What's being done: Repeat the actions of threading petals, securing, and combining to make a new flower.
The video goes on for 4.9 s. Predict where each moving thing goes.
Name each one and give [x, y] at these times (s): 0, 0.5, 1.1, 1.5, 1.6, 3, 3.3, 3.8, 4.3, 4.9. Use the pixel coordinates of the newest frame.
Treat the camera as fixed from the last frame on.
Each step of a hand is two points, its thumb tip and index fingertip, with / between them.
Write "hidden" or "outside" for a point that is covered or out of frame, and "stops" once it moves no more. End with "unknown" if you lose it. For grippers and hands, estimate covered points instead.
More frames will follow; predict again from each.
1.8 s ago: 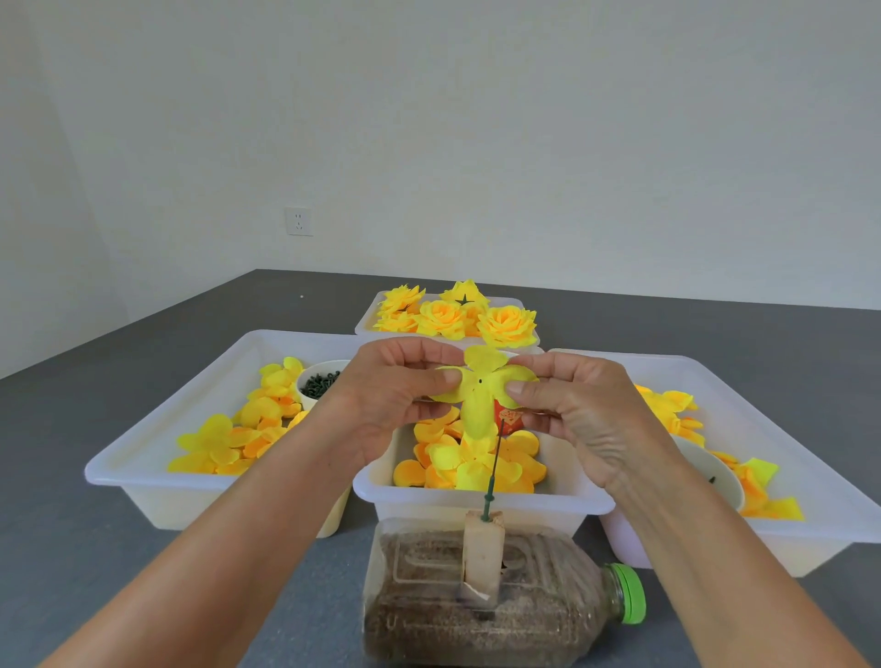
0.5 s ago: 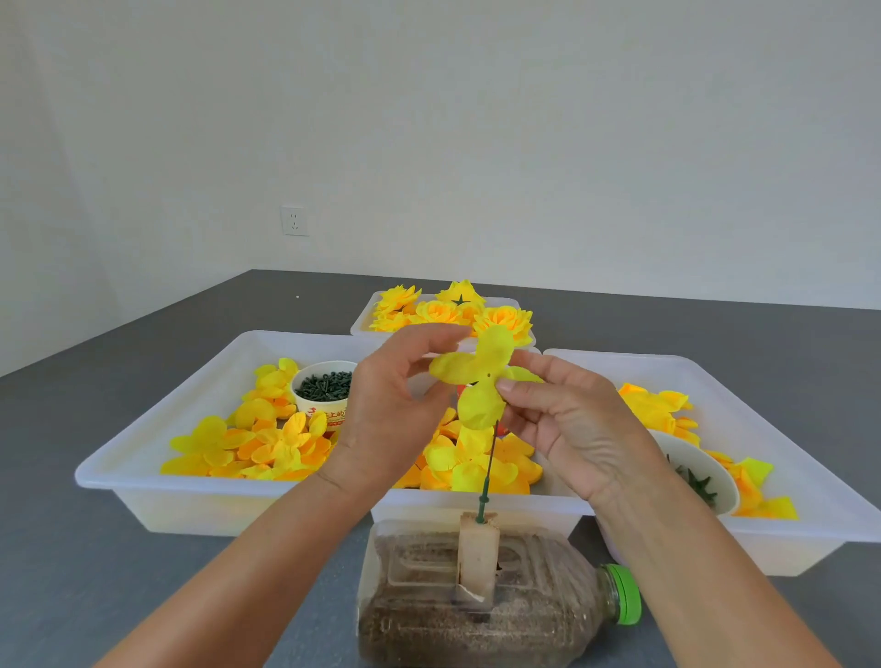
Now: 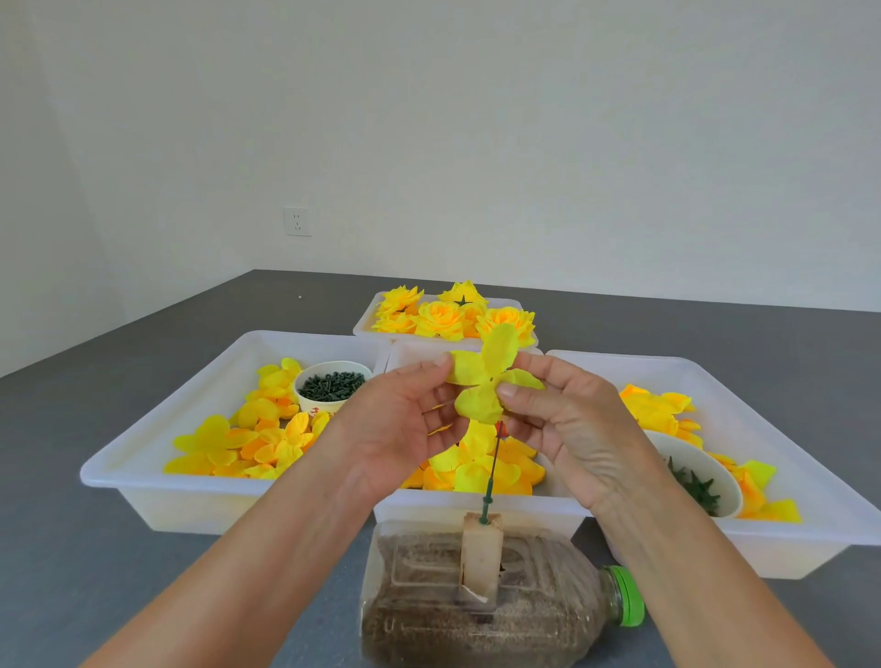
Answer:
yellow four-lobed fabric petal: [491, 377] [495, 388] [479, 389] [482, 386] [483, 386] [470, 347] [497, 377] [489, 382] [475, 400] [473, 405]
left hand: [457, 363]/[470, 369] [462, 367]/[470, 375] [475, 351]/[486, 360] [445, 328]/[472, 351] [451, 335]/[476, 359] [460, 375]/[453, 360] [480, 390]/[472, 370] [472, 366]/[483, 355] [465, 370]/[475, 372] [467, 351]/[467, 382]
right hand: [491, 392]/[491, 361] [512, 355]/[499, 358] [502, 356]/[474, 365] [509, 355]/[479, 363] [510, 354]/[483, 361] [545, 373]/[540, 343] [504, 379]/[504, 357] [530, 374]/[511, 371] [517, 384]/[496, 383] [509, 383]/[488, 382]

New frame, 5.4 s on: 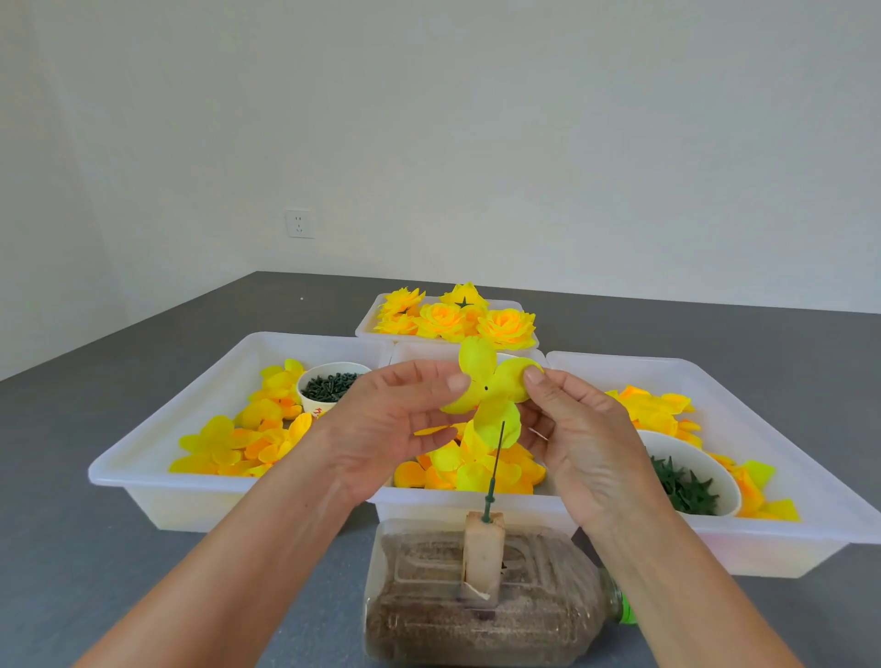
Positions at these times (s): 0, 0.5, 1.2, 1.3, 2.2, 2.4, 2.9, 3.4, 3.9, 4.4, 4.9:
yellow four-lobed fabric petal: [489, 390] [493, 389] [514, 380] [518, 383] [501, 432] [501, 431] [503, 414] [500, 428] [498, 433] [497, 439] [493, 465]
left hand: [466, 381]/[475, 374] [461, 387]/[469, 376] [476, 385]/[480, 359] [480, 389]/[483, 364] [499, 415]/[496, 411] [501, 415]/[497, 406] [500, 400]/[496, 392] [500, 406]/[504, 402] [500, 412]/[506, 406] [497, 436]/[513, 417] [489, 447]/[496, 435]
right hand: [521, 376]/[503, 376] [503, 411]/[493, 385] [554, 371]/[521, 363] [557, 379]/[518, 366] [506, 418]/[494, 411] [505, 420]/[499, 412] [498, 404]/[493, 394] [496, 410]/[499, 400] [494, 417]/[495, 410] [490, 436]/[477, 410] [492, 453]/[492, 436]

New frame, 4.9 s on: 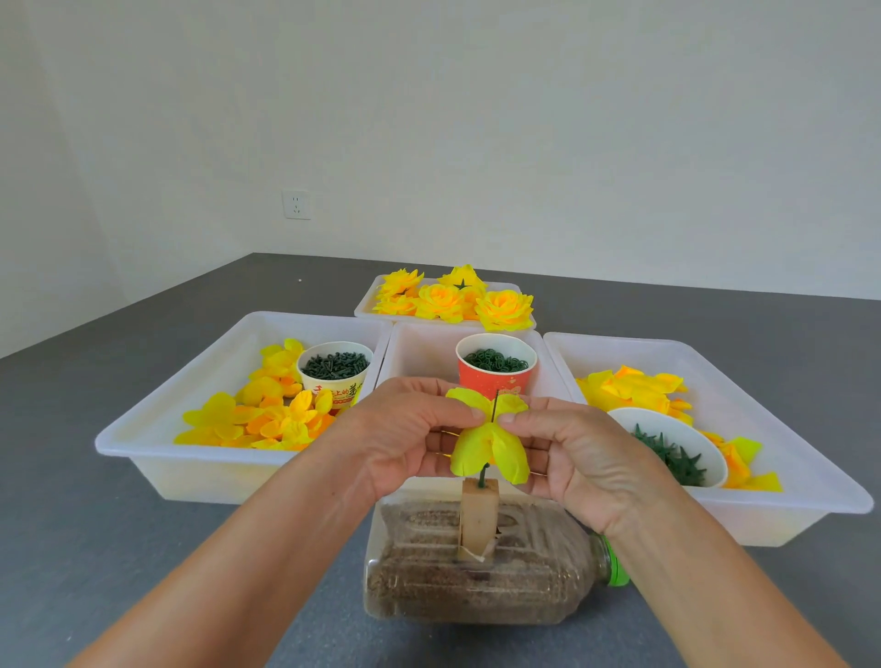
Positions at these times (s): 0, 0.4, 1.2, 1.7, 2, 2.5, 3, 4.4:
yellow four-lobed fabric petal: [490, 435] [488, 459] [485, 478] [481, 482] [489, 487] stops
left hand: [486, 419]/[493, 408] [482, 446]/[488, 428] [476, 467]/[481, 441] [465, 435]/[466, 409] [496, 465]/[491, 454] [491, 470]/[482, 469] [493, 470]/[489, 471] [497, 468]/[497, 458]
right hand: [489, 425]/[489, 409] [485, 452]/[477, 429] [479, 470]/[481, 440] [496, 449]/[496, 426] [494, 448]/[495, 439] [530, 405]/[531, 399] [481, 410]/[489, 379] [489, 360]/[493, 358]

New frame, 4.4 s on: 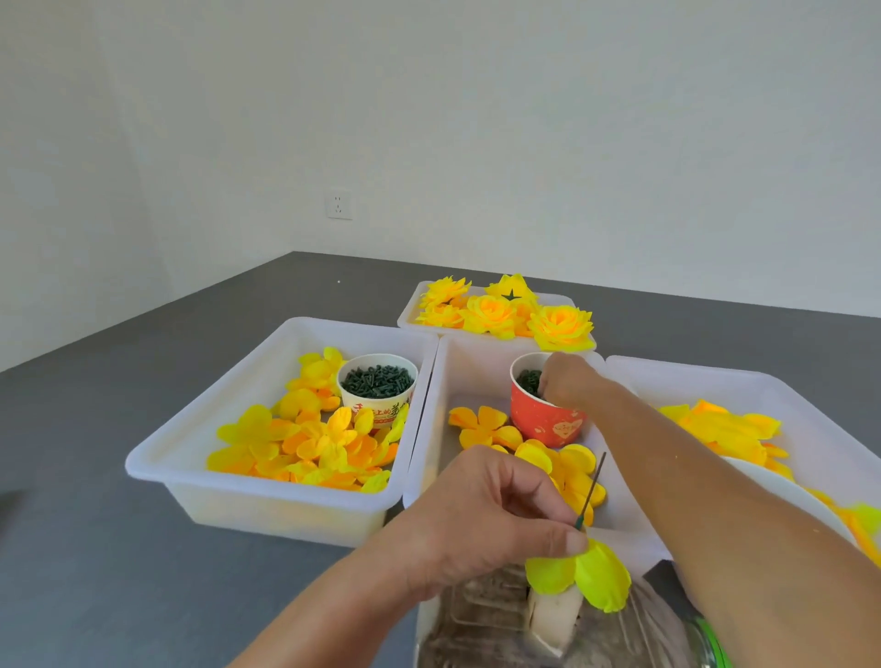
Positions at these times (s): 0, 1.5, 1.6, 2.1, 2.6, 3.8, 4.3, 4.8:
small green plastic ring: hidden [573, 371] [578, 374] [576, 391] [619, 460] [596, 465] [588, 470] [579, 465]
left hand: [583, 544]/[584, 531] [584, 546]/[585, 546] [584, 546]/[585, 546] [578, 546]/[583, 548] [589, 539]/[591, 547] [603, 515]/[595, 524] [601, 518]/[593, 524] [593, 516]/[594, 525]
right hand: [544, 384]/[547, 381] [564, 384]/[572, 365] [571, 387]/[577, 367] [578, 395]/[570, 379] [628, 471]/[611, 443] [605, 477]/[592, 448] [597, 476]/[584, 450] [589, 472]/[576, 453]

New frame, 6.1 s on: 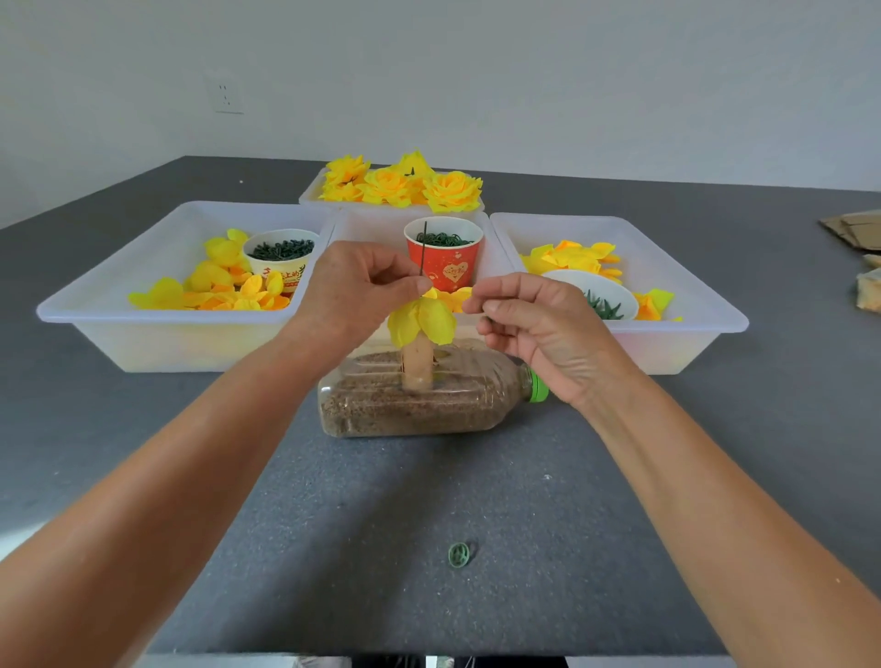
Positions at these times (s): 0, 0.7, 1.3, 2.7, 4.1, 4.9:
small green plastic ring: hidden [504, 503] [491, 489] hidden [417, 249] [414, 286]
small green plastic ring: [460, 554] [459, 560] [457, 531] hidden hidden hidden
left hand: [427, 282]/[428, 281] [421, 284]/[419, 281] [420, 286]/[419, 279] [422, 288]/[422, 285] [421, 292]/[424, 290] [408, 293]/[414, 296]
right hand: [479, 311]/[472, 296] [455, 545]/[460, 549] [448, 523]/[452, 530] [458, 202]/[441, 194] [409, 265]/[415, 224] [416, 298]/[415, 270]

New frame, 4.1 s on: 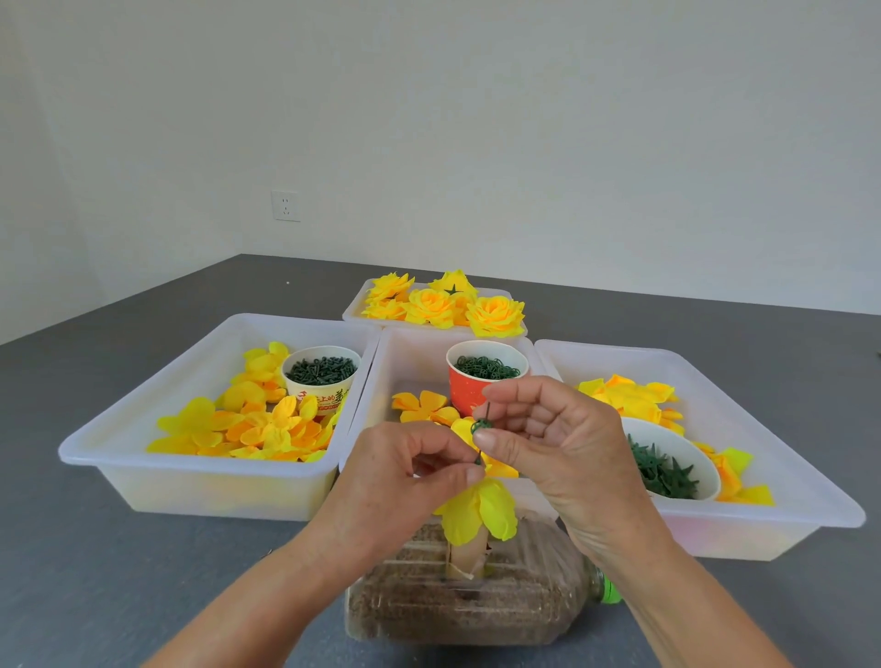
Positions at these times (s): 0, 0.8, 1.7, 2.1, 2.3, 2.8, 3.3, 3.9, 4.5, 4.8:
small green plastic ring: [482, 430] [474, 467] [471, 472] [469, 482] [470, 480] [477, 488] [472, 492] [476, 488] stops
left hand: [480, 469]/[486, 474] [463, 467]/[472, 476] [464, 468]/[468, 464] [461, 479]/[471, 471] [464, 475]/[464, 471] [489, 475]/[486, 465] [477, 475]/[475, 483] [486, 482]/[484, 471] [482, 475]/[484, 477] [484, 476]/[485, 479]
right hand: [471, 446]/[482, 402] [480, 493]/[477, 449] [463, 483]/[471, 467] [466, 496]/[460, 473] [464, 482]/[463, 474] [467, 482]/[480, 476] [465, 487]/[479, 493] [497, 449]/[497, 449] [457, 437]/[480, 434] [485, 427]/[482, 424]

